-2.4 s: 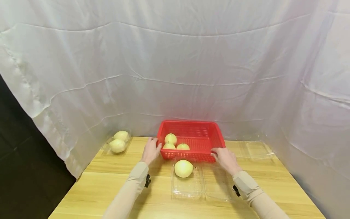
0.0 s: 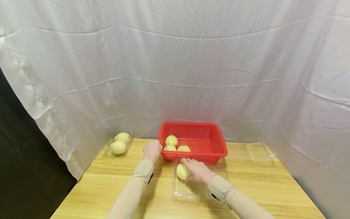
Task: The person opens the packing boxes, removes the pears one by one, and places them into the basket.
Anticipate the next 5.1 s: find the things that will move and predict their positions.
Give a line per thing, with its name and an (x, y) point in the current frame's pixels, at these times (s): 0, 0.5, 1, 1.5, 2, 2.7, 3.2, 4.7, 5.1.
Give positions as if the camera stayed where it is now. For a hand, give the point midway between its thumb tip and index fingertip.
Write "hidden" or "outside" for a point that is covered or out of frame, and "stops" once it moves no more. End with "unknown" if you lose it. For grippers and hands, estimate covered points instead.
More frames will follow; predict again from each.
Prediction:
yellow pear: (183, 172) (183, 172) (184, 172) (188, 171) (194, 163) (198, 145) (198, 143) (197, 150) (197, 150)
right hand: (185, 172) (183, 173) (184, 172) (188, 171) (193, 164) (197, 146) (197, 142) (197, 146) (197, 145)

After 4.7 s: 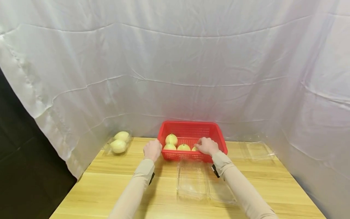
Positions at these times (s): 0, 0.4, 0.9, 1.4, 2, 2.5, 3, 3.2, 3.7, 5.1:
clear plastic clamshell box: (206, 182) (206, 182) (206, 182) (206, 182) (208, 183) (221, 183) (246, 182) (252, 180) (255, 175) (258, 173)
right hand: (197, 145) (197, 144) (198, 149) (201, 163) (205, 178) (219, 180) (242, 177) (249, 175) (253, 170) (225, 151)

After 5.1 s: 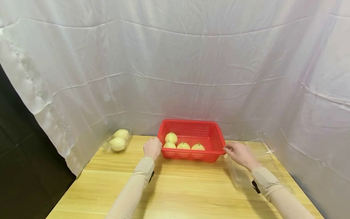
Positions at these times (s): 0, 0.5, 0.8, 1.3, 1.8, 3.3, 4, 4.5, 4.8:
clear plastic clamshell box: (119, 141) (119, 141) (119, 141) (119, 141) (119, 141) (125, 145) (128, 147) (134, 150) (139, 155)
yellow pear: (121, 134) (121, 134) (121, 134) (121, 134) (121, 134) (130, 140) (135, 144) (142, 150) (145, 159)
yellow pear: (118, 144) (118, 144) (118, 144) (118, 144) (118, 144) (123, 150) (124, 151) (127, 153) (131, 155)
left hand: (160, 145) (160, 145) (160, 144) (157, 144) (137, 146) (121, 147) (118, 148) (122, 149) (127, 149)
right hand: (225, 150) (212, 153) stops

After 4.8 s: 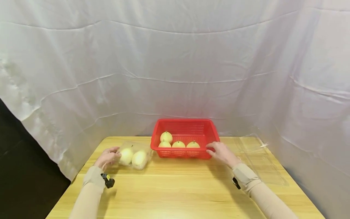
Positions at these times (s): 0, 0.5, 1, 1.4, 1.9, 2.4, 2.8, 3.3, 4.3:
clear plastic clamshell box: (134, 156) (140, 165) (144, 170) (147, 173) (158, 174) (171, 175) (177, 177) (180, 177) (181, 175)
yellow pear: (140, 159) (143, 171) (146, 176) (148, 180) (159, 181) (170, 183) (174, 185) (176, 185) (177, 183)
yellow pear: (126, 156) (135, 161) (140, 163) (144, 166) (156, 166) (169, 167) (174, 167) (176, 167) (178, 165)
left hand: (122, 151) (131, 154) (136, 156) (140, 158) (152, 158) (165, 160) (171, 159) (171, 163) (173, 162)
right hand: (207, 149) (206, 149) (202, 151) (192, 162) (180, 175) (170, 183) (169, 185) (170, 185) (172, 184)

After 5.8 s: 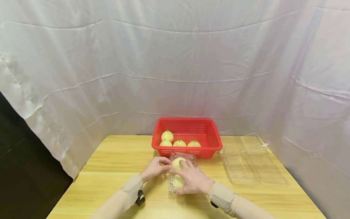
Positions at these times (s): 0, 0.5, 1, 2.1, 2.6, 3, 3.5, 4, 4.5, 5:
clear plastic clamshell box: (183, 173) (183, 172) (183, 172) (182, 173) (183, 172) (186, 173) (193, 175) stops
left hand: (173, 166) (171, 178) (171, 184) (171, 178) (170, 177) (169, 177) (168, 176) (168, 173) (169, 170) (183, 174)
right hand: (173, 182) (173, 181) (173, 181) (174, 179) (185, 163) (194, 155) (216, 164) (219, 168) (212, 156) (210, 151)

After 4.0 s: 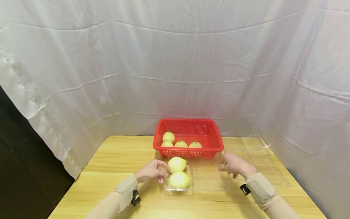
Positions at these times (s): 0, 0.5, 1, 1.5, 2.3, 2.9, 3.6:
yellow pear: (179, 180) (179, 180) (179, 180) (185, 177) (184, 164) (176, 146) (176, 129)
left hand: (169, 174) (171, 171) (184, 174) (190, 178) (190, 165) (180, 141) (180, 126)
right hand: (221, 169) (214, 157) (212, 151) stops

